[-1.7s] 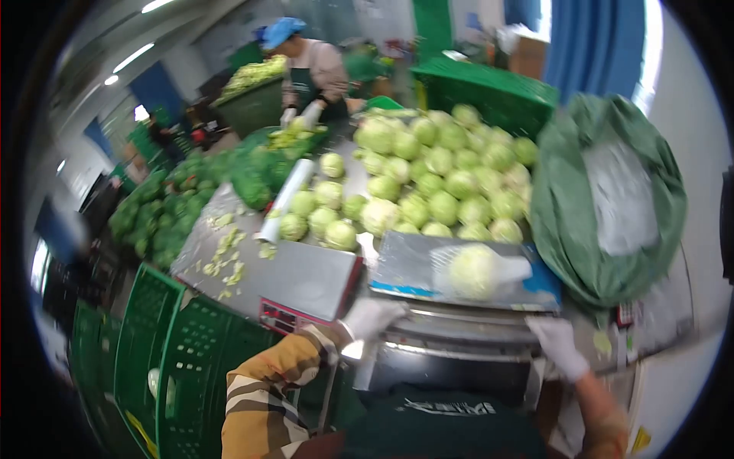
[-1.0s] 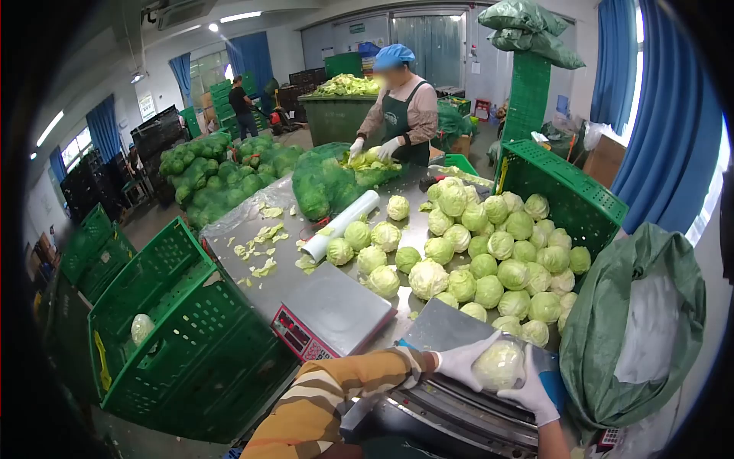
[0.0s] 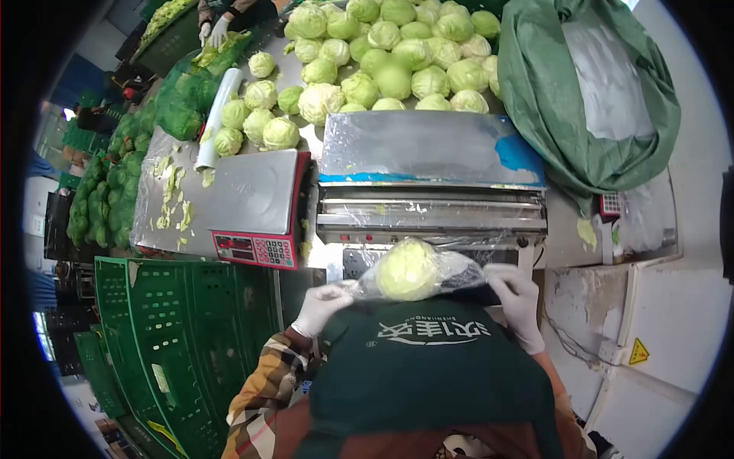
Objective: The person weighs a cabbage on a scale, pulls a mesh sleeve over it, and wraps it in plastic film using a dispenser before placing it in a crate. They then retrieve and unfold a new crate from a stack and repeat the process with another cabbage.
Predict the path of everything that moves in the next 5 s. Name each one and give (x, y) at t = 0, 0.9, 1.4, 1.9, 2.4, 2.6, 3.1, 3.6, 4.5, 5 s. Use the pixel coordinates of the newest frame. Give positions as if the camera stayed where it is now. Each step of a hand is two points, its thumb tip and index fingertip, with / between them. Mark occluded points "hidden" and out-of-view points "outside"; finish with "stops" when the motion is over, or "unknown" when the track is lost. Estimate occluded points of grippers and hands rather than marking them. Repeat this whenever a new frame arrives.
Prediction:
pale green cabbage in mesh sleeve: (407, 271) (344, 300) (328, 339) (338, 337) (94, 356) (112, 350) (119, 293) stops
white foam mesh sleeve: hidden hidden hidden hidden hidden hidden hidden hidden (179, 214) (179, 188)
clear plastic film sheet: (430, 269) (346, 298) (329, 337) (339, 337) (95, 357) (113, 350) (119, 293) stops
left hand: (349, 296)/(350, 297) (319, 261)/(321, 267) (331, 293)/(352, 294) (303, 268)/(344, 278) (86, 383)/(80, 361) (91, 352)/(89, 357) (281, 132)/(279, 121) (291, 155)/(293, 145) (221, 200)/(236, 177) (196, 200)/(213, 193)
right hand: (493, 281)/(492, 276) (349, 268)/(350, 265) (299, 310)/(290, 296) (284, 377)/(262, 351) (594, 93)/(601, 91) (588, 117)/(596, 106) (597, 105)/(601, 96) (446, 79)/(438, 68) (226, 206)/(225, 195) (236, 195)/(235, 204)

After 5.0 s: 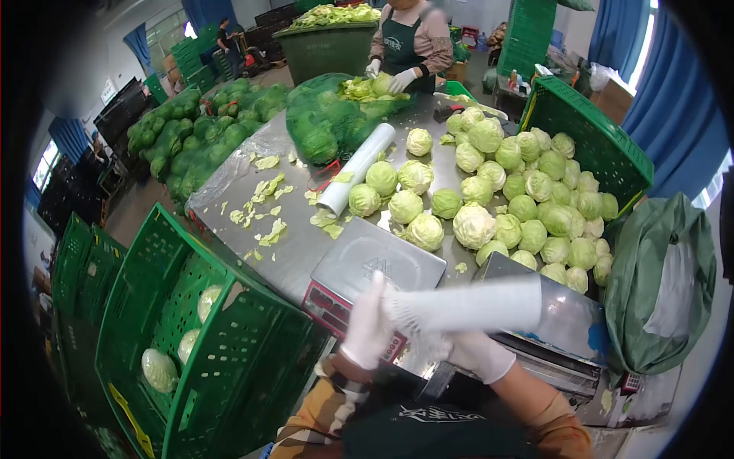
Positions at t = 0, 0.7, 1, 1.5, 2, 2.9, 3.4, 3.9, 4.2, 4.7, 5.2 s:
light green cabbage: (415, 176) (415, 176) (413, 171) (408, 158) (448, 271) (610, 333) (614, 340) (614, 340) (614, 340) (562, 316) (516, 417)
white foam mesh sleeve: (461, 308) (414, 170) (420, 183) (413, 169) (475, 267) (609, 337) (611, 338) (611, 338) (611, 338) (562, 314) (515, 417)
clear plastic film sheet: hidden hidden hidden hidden hidden hidden hidden (542, 362) (583, 381) (560, 323) (525, 410)
left hand: (378, 279)/(402, 284) (397, 149)/(385, 151) (419, 162)/(408, 161) (407, 166)/(421, 166) (441, 263)/(466, 261) (551, 336)/(570, 327) (490, 327)/(511, 322) (495, 344)/(506, 337) (523, 373)/(520, 368) (545, 333)/(548, 285) (527, 393)/(516, 406)
right hand: (441, 308)/(432, 314) (436, 184)/(426, 190) (430, 182)/(422, 188) (444, 173)/(428, 184) (498, 248)/(487, 256) (591, 332)/(590, 309) (592, 371)/(606, 339) (581, 379)/(581, 369) (632, 397)/(624, 394) (566, 348)/(584, 296) (553, 403)/(523, 419)

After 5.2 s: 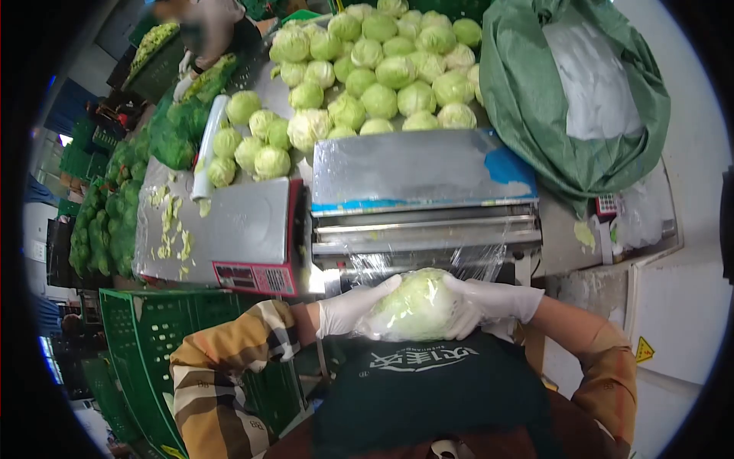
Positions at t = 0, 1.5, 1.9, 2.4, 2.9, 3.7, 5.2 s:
light green cabbage: (413, 305) (336, 316) (326, 370) (277, 287) (231, 245) (153, 299) hidden
clear plastic film sheet: (422, 293) (336, 316) (325, 370) (276, 288) (231, 245) (153, 299) hidden
left hand: (397, 274)/(411, 291) (321, 281)/(322, 280) (285, 298)/(270, 292) (233, 293)/(263, 275) (199, 272)/(201, 269) (169, 315)/(125, 299) (349, 159)/(351, 129)
right hand: (446, 275)/(438, 303) (339, 288)/(333, 283) (276, 379)/(269, 360) (276, 296)/(258, 249) (235, 230)/(239, 198) (261, 259)/(253, 239) (556, 82)/(558, 87)

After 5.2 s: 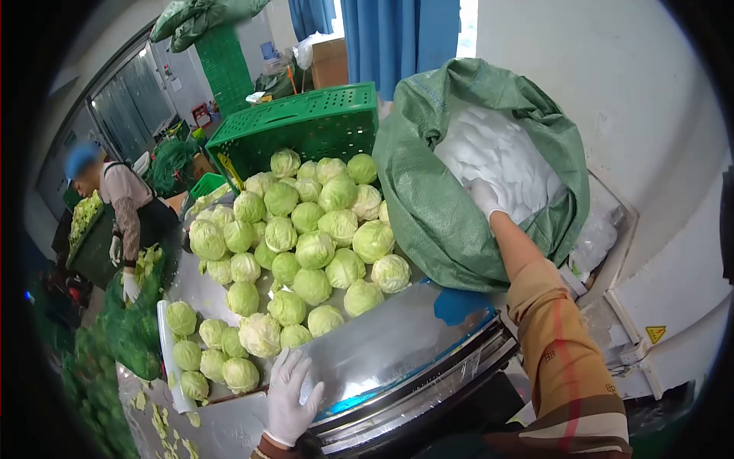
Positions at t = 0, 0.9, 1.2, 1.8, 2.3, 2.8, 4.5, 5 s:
large whitish cabbage: (260, 334) (260, 334) (260, 334) (260, 334) (260, 334) (260, 342) outside outside
white foam mesh sleeve: hidden outside outside (318, 452) (250, 350) (242, 356) outside outside
left hand: (318, 388)/(307, 364) (312, 433)/(323, 400) (291, 450)/(302, 416) (282, 454)/(300, 442) (266, 371)/(271, 362) (247, 355)/(255, 340) outside/(286, 457) outside
right hand: (464, 186)/(467, 188) (338, 437)/(331, 427) (323, 447)/(315, 435) (316, 406)/(302, 417) (231, 303)/(240, 300) (229, 323)/(230, 324) outside outside

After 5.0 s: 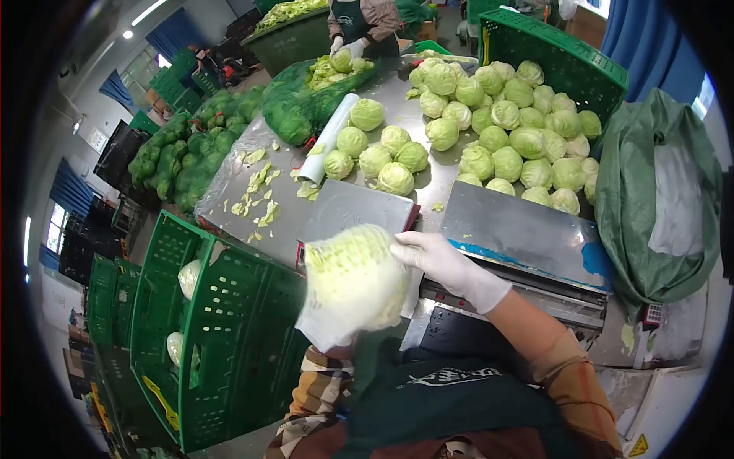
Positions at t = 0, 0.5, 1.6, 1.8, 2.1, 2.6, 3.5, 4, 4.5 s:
large whitish cabbage: (358, 279) (402, 300) (547, 235) (540, 236) (540, 236) (540, 236) (523, 321) (487, 346) (463, 341)
white foam mesh sleeve: (350, 289) (410, 297) (539, 232) (536, 233) (536, 233) (536, 233) (514, 326) (481, 347) (459, 343)
clear plastic film sheet: hidden hidden hidden hidden (527, 285) (577, 291) (525, 321) (505, 346) (484, 346)
left hand: (319, 287)/(329, 248) (392, 276)/(418, 261) (503, 225)/(502, 228) (447, 254)/(462, 239) (461, 266)/(483, 260) (465, 248)/(480, 247) (517, 294)/(516, 310) (433, 358)/(442, 360) (374, 319)/(379, 330)
right hand: (399, 244)/(391, 232) (436, 257)/(430, 266) (577, 253)/(579, 238) (593, 303)/(594, 276) (578, 304)/(575, 291) (665, 309)/(654, 304) (563, 305)/(534, 329) (537, 372)/(536, 368) (558, 328)/(551, 330)

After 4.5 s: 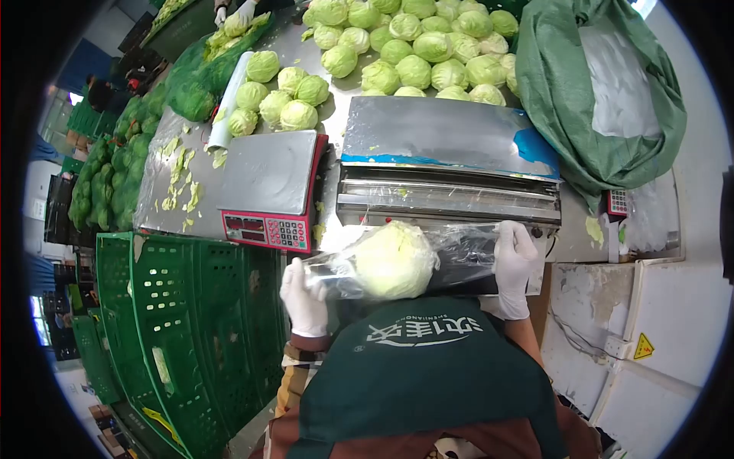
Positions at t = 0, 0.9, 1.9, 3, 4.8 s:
large whitish cabbage: (393, 260) (329, 328) (94, 325) hidden (107, 258)
clear plastic film sheet: (419, 260) (329, 328) (91, 324) hidden (107, 258)
left hand: (293, 260)/(301, 271) (332, 241)/(343, 242) (104, 323)/(91, 331) (332, 104)/(353, 110) (325, 109)/(336, 103)
right hand: (503, 224)/(495, 228) (285, 318)/(276, 302) (401, 187)/(386, 192) (588, 73)/(587, 74) (373, 103)/(374, 114)

